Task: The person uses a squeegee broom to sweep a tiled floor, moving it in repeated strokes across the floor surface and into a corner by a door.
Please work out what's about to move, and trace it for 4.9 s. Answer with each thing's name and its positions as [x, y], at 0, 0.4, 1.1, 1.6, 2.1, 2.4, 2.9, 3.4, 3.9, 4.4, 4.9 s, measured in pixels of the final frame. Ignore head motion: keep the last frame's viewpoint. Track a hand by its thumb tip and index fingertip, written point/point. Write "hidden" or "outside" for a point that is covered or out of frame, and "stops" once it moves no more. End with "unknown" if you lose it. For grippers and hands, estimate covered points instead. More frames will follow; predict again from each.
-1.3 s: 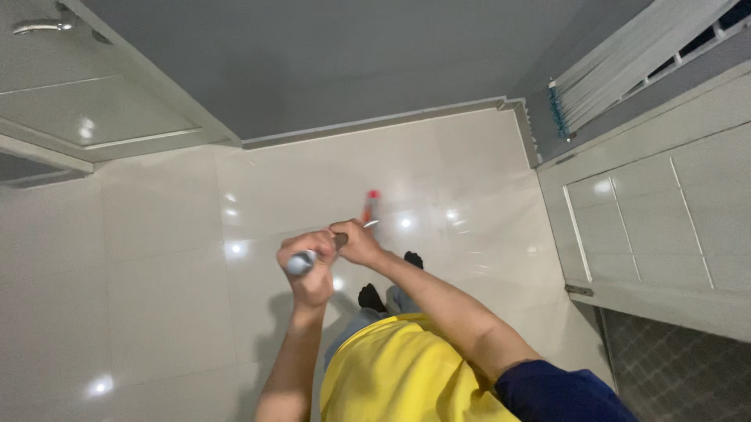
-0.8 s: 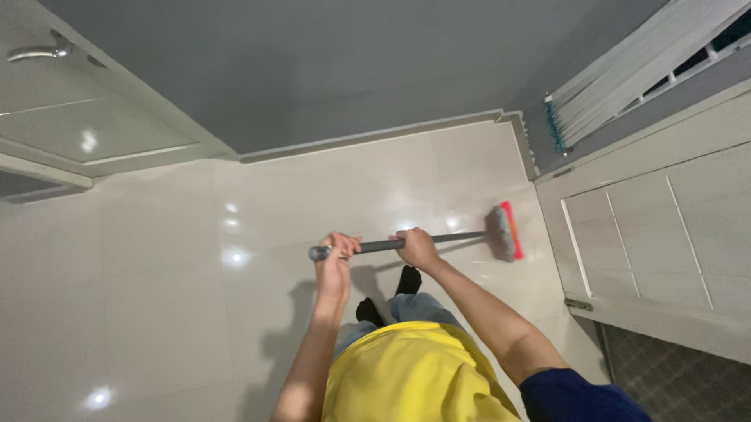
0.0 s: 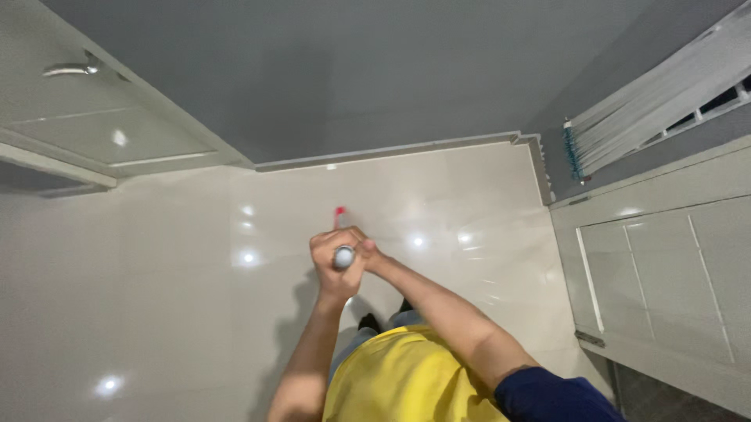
red squeegee broom with gray handle: [341, 240] [424, 230] [331, 203] [334, 173] [392, 177] [319, 159] [350, 125] [457, 105] [538, 135] [535, 56] [590, 64]
left hand: [368, 240]/[354, 256] [362, 222]/[369, 242] [305, 175]/[304, 193] [351, 162]/[337, 181] [303, 156]/[311, 173] [254, 111]/[265, 144] [381, 84]/[360, 112] [467, 65]/[450, 90] [500, 64]/[493, 89] outside/[572, 6] [656, 23]/[615, 35]
right hand: [330, 250]/[336, 251] [397, 237]/[402, 239] [327, 215]/[328, 213] [331, 189]/[335, 193] [359, 183]/[370, 191] [312, 172]/[314, 173] [329, 141]/[332, 146] [432, 128]/[438, 131] [494, 136]/[497, 150] [494, 89]/[497, 93] [556, 78]/[555, 76]

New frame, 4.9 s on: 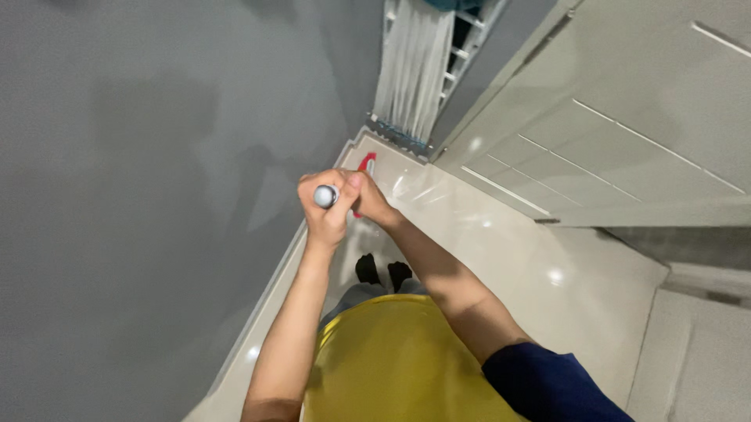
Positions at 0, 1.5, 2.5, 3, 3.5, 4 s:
red squeegee broom with gray handle: [346, 191] [404, 212] [505, 255] [517, 284] [540, 268] [598, 331]
left hand: [357, 179]/[339, 203] [381, 191]/[366, 215] [489, 243]/[478, 262] [538, 306]/[514, 317] [602, 280]/[568, 292] [536, 326]/[537, 344]
right hand: [334, 189]/[331, 186] [389, 202]/[389, 207] [473, 242]/[474, 249] [471, 261]/[478, 269] [499, 250]/[498, 253] [535, 300]/[536, 306]

